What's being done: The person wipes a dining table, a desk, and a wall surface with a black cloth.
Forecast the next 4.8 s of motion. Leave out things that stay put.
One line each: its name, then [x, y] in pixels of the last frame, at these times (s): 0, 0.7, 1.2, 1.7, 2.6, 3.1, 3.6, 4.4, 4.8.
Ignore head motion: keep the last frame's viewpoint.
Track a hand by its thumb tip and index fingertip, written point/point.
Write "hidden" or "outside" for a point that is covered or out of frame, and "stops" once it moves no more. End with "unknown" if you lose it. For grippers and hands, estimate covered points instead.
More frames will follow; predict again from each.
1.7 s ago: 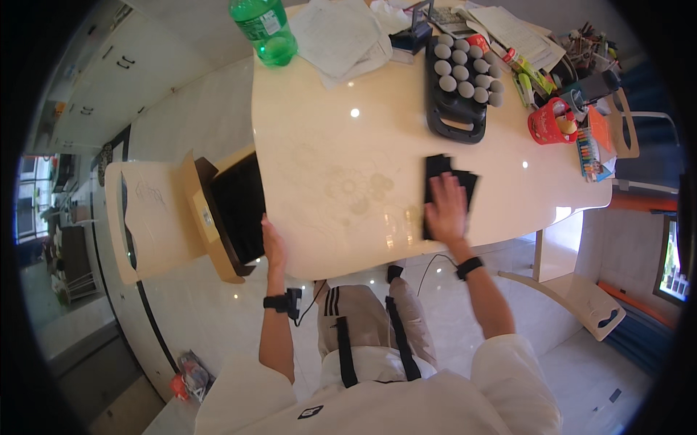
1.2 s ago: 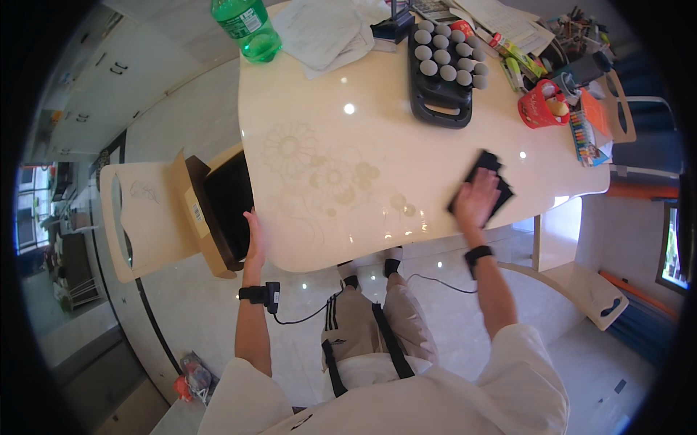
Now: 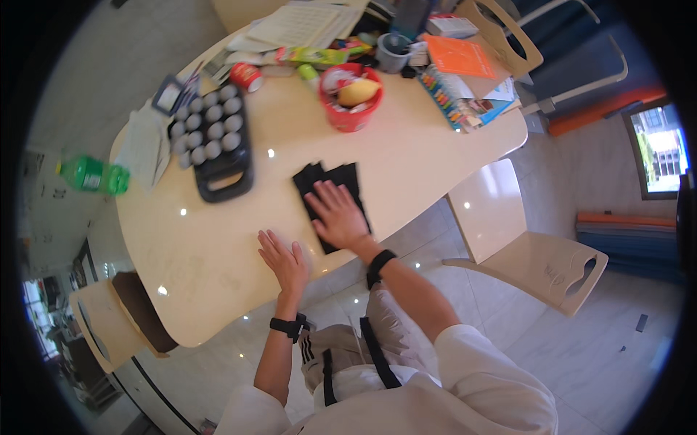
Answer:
black cloth: [331, 203] [405, 181] [408, 112] [403, 140] [294, 111] [289, 137] [309, 230] [314, 171] [334, 225]
left hand: [293, 243]/[267, 231] [312, 236]/[289, 219] unknown
right hand: [318, 221]/[311, 194] [388, 193]/[392, 164] [389, 120]/[386, 96] [383, 148]/[383, 123] [275, 125]/[268, 103] [272, 150]/[265, 128] [297, 251]/[285, 226] [297, 188]/[290, 162] [322, 250]/[308, 226]

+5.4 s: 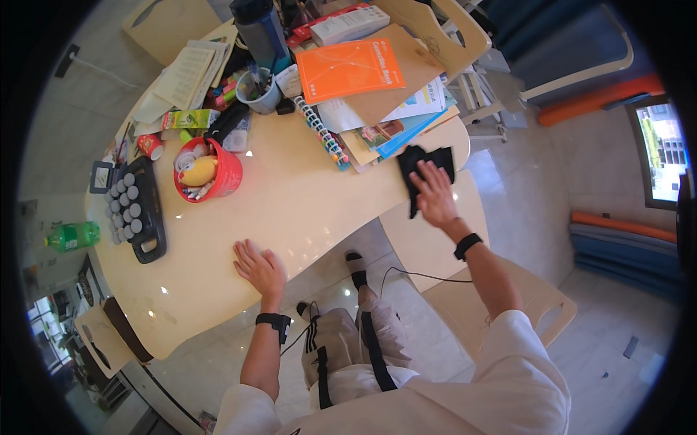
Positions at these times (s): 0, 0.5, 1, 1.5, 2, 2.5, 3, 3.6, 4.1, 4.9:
black cloth: [427, 175] [453, 159] [259, 265] [165, 329] [204, 270] [147, 315] [136, 272] [154, 224] [127, 282] [133, 274]
left hand: [266, 252]/[245, 240] [271, 250]/[250, 238] [217, 296]/[195, 286] [156, 343]/[153, 347] [150, 335]/[151, 336] [149, 337]/[155, 327] [142, 314]/[142, 312] stops
right hand: [421, 197]/[412, 173] [443, 163]/[445, 140] [250, 276]/[240, 254] [167, 342]/[154, 331] [204, 272]/[193, 252] [147, 324]/[138, 309] [137, 278]/[128, 263] [152, 225]/[146, 208] [127, 289]/[119, 275] [134, 279]/[124, 264]

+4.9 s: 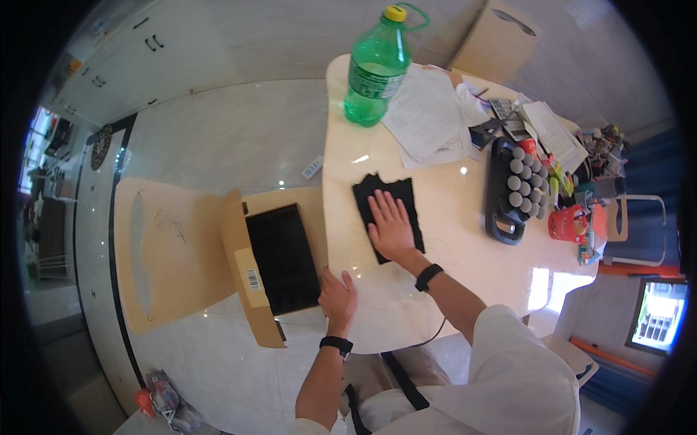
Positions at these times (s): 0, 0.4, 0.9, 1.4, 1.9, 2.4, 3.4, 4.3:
black cloth: [388, 216] [469, 188] [393, 223] [362, 233] [389, 196] [349, 315] [539, 269] [356, 290]
left hand: [345, 273]/[326, 270] [340, 274]/[323, 270] [338, 270]/[324, 266] [331, 296]/[322, 285] [330, 296]/[322, 283] [297, 312]/[304, 300] [301, 304]/[281, 300] [299, 307]/[289, 298]
right hand: [373, 221]/[376, 193] [457, 183]/[468, 166] [372, 224]/[381, 199] [343, 239]/[343, 211] [367, 198]/[374, 173] [324, 327]/[323, 303] [534, 260]/[545, 252] [334, 308]/[331, 282]

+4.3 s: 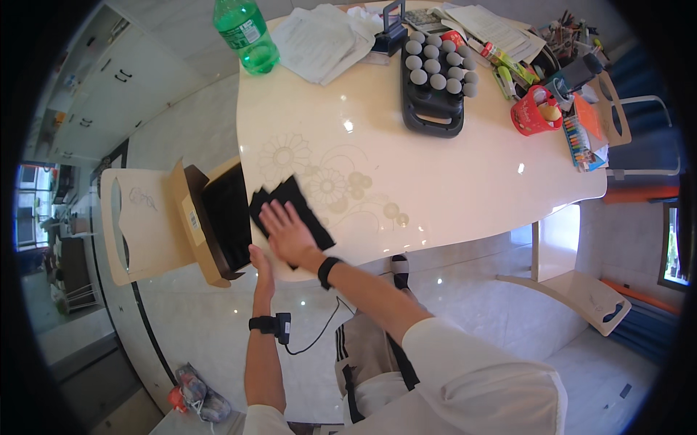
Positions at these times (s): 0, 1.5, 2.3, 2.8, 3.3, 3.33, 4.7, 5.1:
black cloth: [291, 219] [299, 259] [504, 222] [374, 327] outside outside [140, 406] [116, 380]
left hand: [247, 246]/[250, 245] [271, 269]/[281, 259] [495, 240]/[489, 240] [377, 321]/[375, 323] outside outside [153, 414]/[140, 411] [123, 385]/[114, 380]
right hand: [271, 238]/[264, 213] [289, 289]/[275, 268] [487, 238]/[495, 217] [379, 323]/[366, 318] [296, 407]/[307, 408] [294, 411]/[305, 415] [154, 414]/[149, 410] [123, 385]/[120, 383]

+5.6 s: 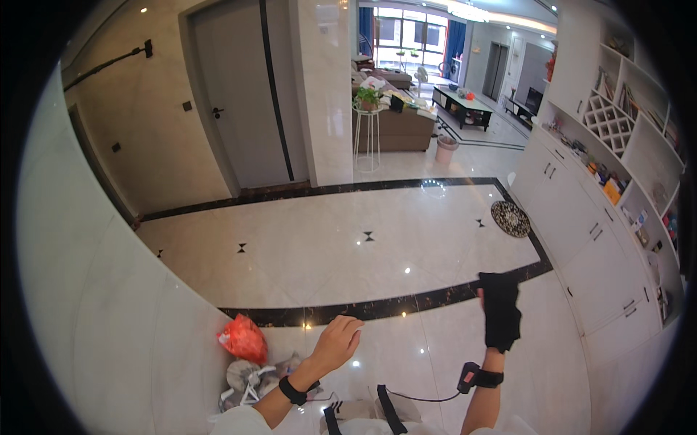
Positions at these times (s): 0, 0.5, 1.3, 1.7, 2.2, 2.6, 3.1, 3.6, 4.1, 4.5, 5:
black cloth: [500, 310] [431, 193] [394, 96] [367, 55] [341, 51] [340, 19] [313, 33] [314, 25] [333, 56] [329, 79] [320, 66]
left hand: [359, 333]/[362, 324] [319, 208]/[321, 205] [309, 114]/[310, 106] [308, 77]/[302, 68] [307, 75]/[299, 67] [307, 76]/[300, 67] [307, 75]/[299, 67] [306, 77]/[299, 70] [304, 85]/[296, 78] [307, 82]/[298, 76] [303, 86]/[295, 79]
right hand: [484, 290]/[492, 280] [422, 184]/[427, 177] [384, 103]/[390, 94] [365, 55]/[373, 50] [338, 54]/[340, 44] [337, 17]/[340, 9] [306, 34]/[308, 25] [308, 23]/[311, 16] [332, 59]/[327, 53] [326, 83]/[319, 78] [317, 69]/[312, 62]

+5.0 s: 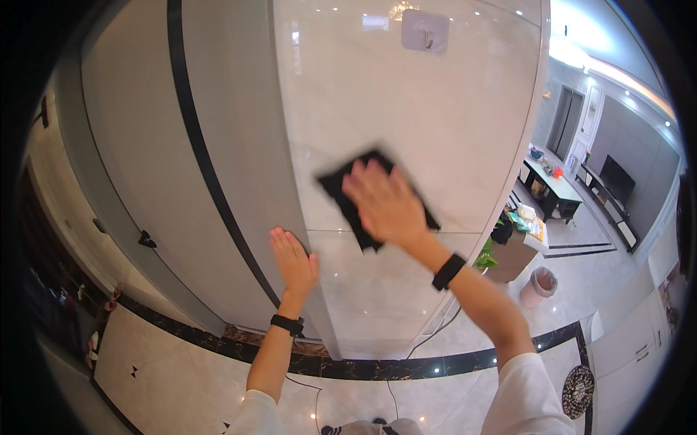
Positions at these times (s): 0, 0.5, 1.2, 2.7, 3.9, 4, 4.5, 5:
black cloth: [376, 199] [377, 112] [480, 195] [438, 284] [390, 334] [395, 318] [404, 342] [363, 320]
left hand: [315, 252]/[286, 229] [337, 282]/[315, 257] [342, 304]/[321, 286] [342, 331]/[326, 319] [346, 348]/[338, 336] [339, 349]/[331, 337] [348, 342]/[339, 331] [333, 343]/[327, 334]
right hand: [364, 206]/[347, 179] [361, 107]/[355, 67] [475, 191]/[480, 163] [440, 278]/[446, 269] [389, 343]/[374, 337] [395, 322]/[380, 320] [403, 344]/[393, 341] [358, 319]/[357, 312]

